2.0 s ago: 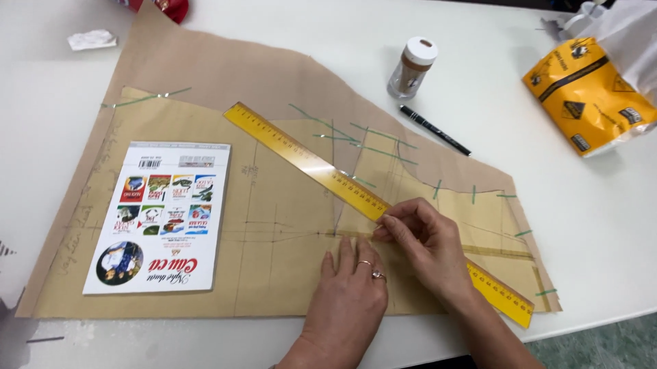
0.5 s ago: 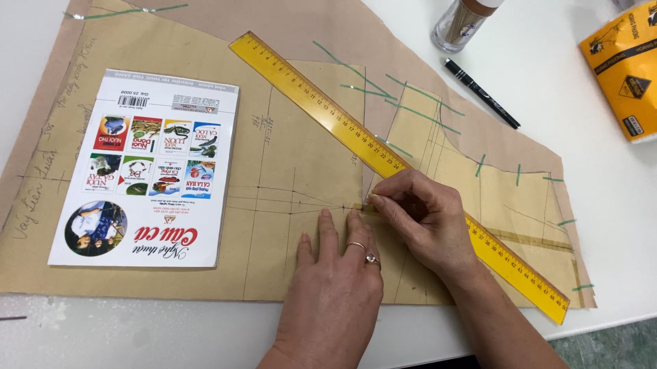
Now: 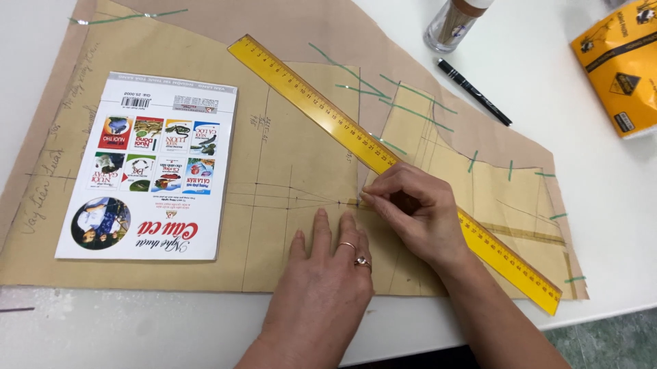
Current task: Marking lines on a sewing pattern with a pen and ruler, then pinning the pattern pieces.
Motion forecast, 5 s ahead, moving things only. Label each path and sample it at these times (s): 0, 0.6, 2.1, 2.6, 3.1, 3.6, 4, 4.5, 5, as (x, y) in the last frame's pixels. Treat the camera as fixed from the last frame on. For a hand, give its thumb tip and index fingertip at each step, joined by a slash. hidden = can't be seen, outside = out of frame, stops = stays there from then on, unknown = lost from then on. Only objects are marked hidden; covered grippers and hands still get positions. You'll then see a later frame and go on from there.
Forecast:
left hand: (351, 275)/(358, 230) (334, 286)/(357, 248) (265, 224)/(270, 196) (338, 237)/(343, 210) (328, 246)/(341, 224) (344, 317)/(361, 262) (335, 292)/(364, 258) (343, 283)/(372, 244) (350, 269)/(360, 243)

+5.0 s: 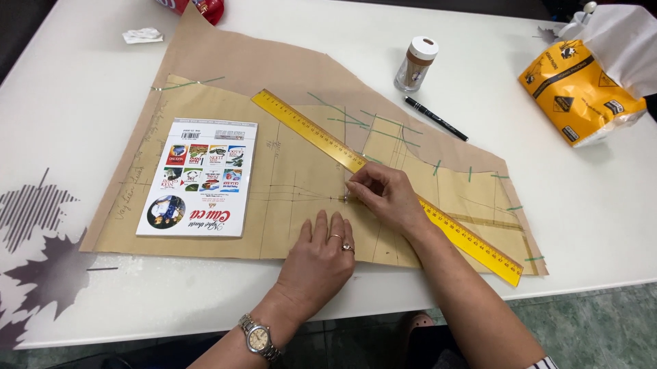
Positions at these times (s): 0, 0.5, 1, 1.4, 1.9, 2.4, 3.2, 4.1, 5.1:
left hand: (339, 240)/(346, 221) (336, 240)/(348, 222) (340, 240)/(351, 220) (341, 240)/(353, 221) (342, 239)/(354, 220) (344, 239)/(354, 221) (340, 243)/(349, 223) (344, 265)/(341, 214) (323, 241)/(332, 217)

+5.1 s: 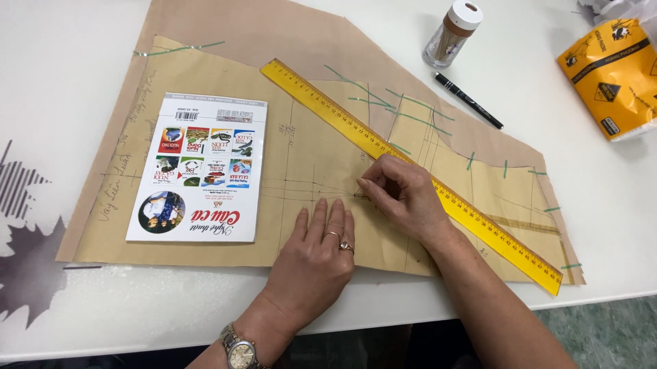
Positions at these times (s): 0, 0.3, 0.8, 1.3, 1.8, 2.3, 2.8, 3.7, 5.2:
thin metal needle: (357, 188) (355, 189) (370, 170) (320, 171) (320, 170) (321, 170) (322, 173) (318, 189) (313, 191)
left hand: (338, 241)/(348, 213) (337, 234)/(348, 209) (338, 238)/(347, 211) (340, 248)/(346, 210) (329, 242)/(333, 208) (327, 242)/(330, 207) (314, 230)/(326, 208) (312, 233)/(321, 212) (309, 228)/(320, 211)
right hand: (358, 181)/(365, 188) (356, 182)/(361, 188) (375, 159)/(385, 169) (324, 162)/(331, 169) (323, 164)/(330, 170) (325, 162)/(332, 169) (326, 165)/(330, 171) (322, 180)/(328, 185) (316, 183)/(327, 191)

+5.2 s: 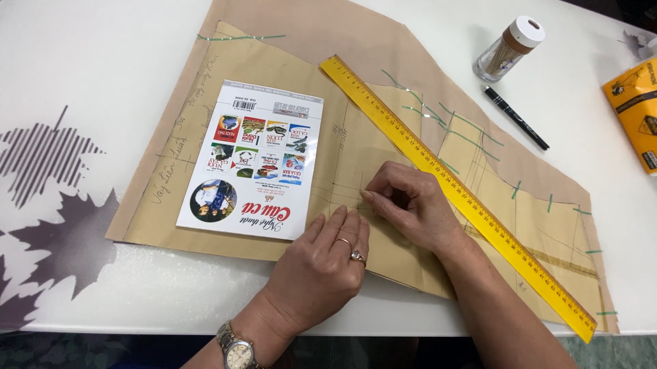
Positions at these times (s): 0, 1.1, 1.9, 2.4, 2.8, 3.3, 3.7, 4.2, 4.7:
thin metal needle: (358, 201) (338, 191) (336, 193) (337, 192) (335, 192) (336, 193) (339, 192) (345, 180) (343, 181)
left hand: (351, 239)/(363, 222) (351, 249)/(361, 226) (342, 248)/(350, 223) (335, 243)/(342, 213) (322, 221)/(327, 217) (323, 219)/(332, 211) (324, 222)/(332, 216) (337, 235)/(341, 211) (332, 237)/(340, 214)
right hand: (363, 193)/(372, 203) (342, 184)/(350, 192) (342, 187)/(348, 193) (341, 186)/(349, 193) (339, 184)/(348, 193) (341, 185)/(348, 194) (344, 184)/(350, 193) (350, 173)/(353, 178) (348, 174)/(351, 179)

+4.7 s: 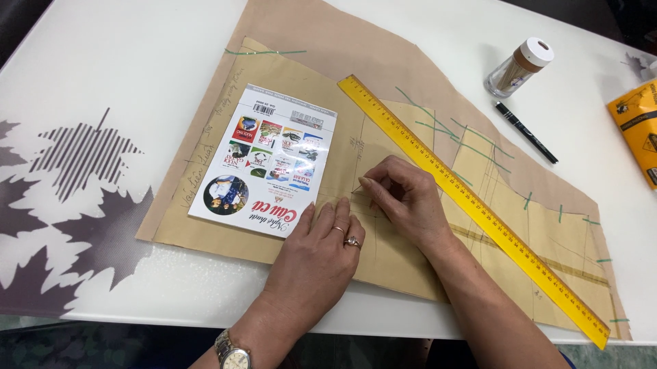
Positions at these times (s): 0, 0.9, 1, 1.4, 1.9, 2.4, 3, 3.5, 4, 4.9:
white paperback book: (265, 159) (265, 159) (265, 159) (265, 159) (265, 159) (267, 148) (124, 125) (112, 126) stops
thin metal needle: (356, 188) (352, 189) (352, 189) (354, 190) (365, 187) hidden hidden (371, 189) (440, 224) (578, 292)
left hand: (344, 241)/(352, 220) (346, 234)/(358, 221) (348, 231)/(360, 220) (356, 227)/(366, 217) (355, 266)/(348, 230) (314, 207)/(293, 160) (171, 173)/(135, 136) (342, 220)/(355, 201) (362, 221)/(362, 218) (597, 301)/(580, 306)
right hand: (362, 182)/(364, 186) (358, 182)/(362, 188) (358, 182)/(361, 189) (359, 184)/(363, 189) (376, 172)/(378, 182) (371, 174)/(363, 186) (369, 173)/(362, 179) (387, 171)/(381, 176) (536, 210)/(536, 210) (593, 297)/(583, 301)

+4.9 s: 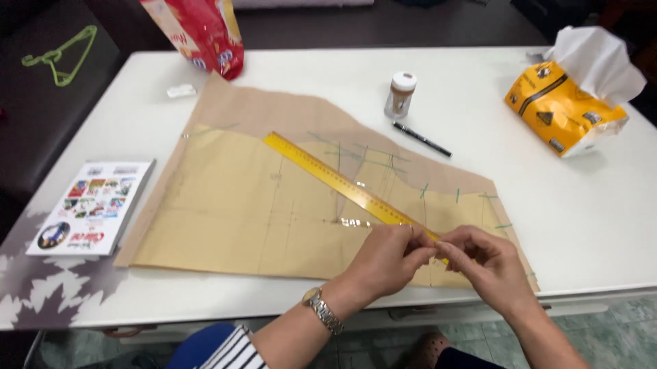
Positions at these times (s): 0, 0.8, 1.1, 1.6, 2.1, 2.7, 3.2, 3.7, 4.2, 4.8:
long yellow ruler: (375, 207) (375, 207) (375, 207) (375, 207) (378, 208) (375, 208) (488, 189) (555, 219) (464, 218) (448, 224)
thin metal needle: (431, 248) (406, 233) (405, 221) (385, 235) (382, 228) (373, 235) (370, 238) (368, 233) (375, 221) (385, 204)
left hand: (437, 249)/(433, 258) (377, 233)/(381, 229) (306, 212)/(312, 206) (381, 239)/(384, 230) (376, 233)/(371, 238) (363, 239)/(359, 244) (360, 242)/(358, 245) (357, 237)/(356, 241) (354, 203)/(375, 197) (384, 213)/(380, 217)
right hand: (440, 248)/(439, 254) (414, 233)/(414, 229) (412, 219)/(411, 216) (392, 229)/(392, 234) (409, 226)/(414, 222) (420, 239)/(404, 212) (531, 239)/(527, 210) (578, 255)/(582, 229) (542, 275)/(523, 255) (520, 269)/(499, 248)

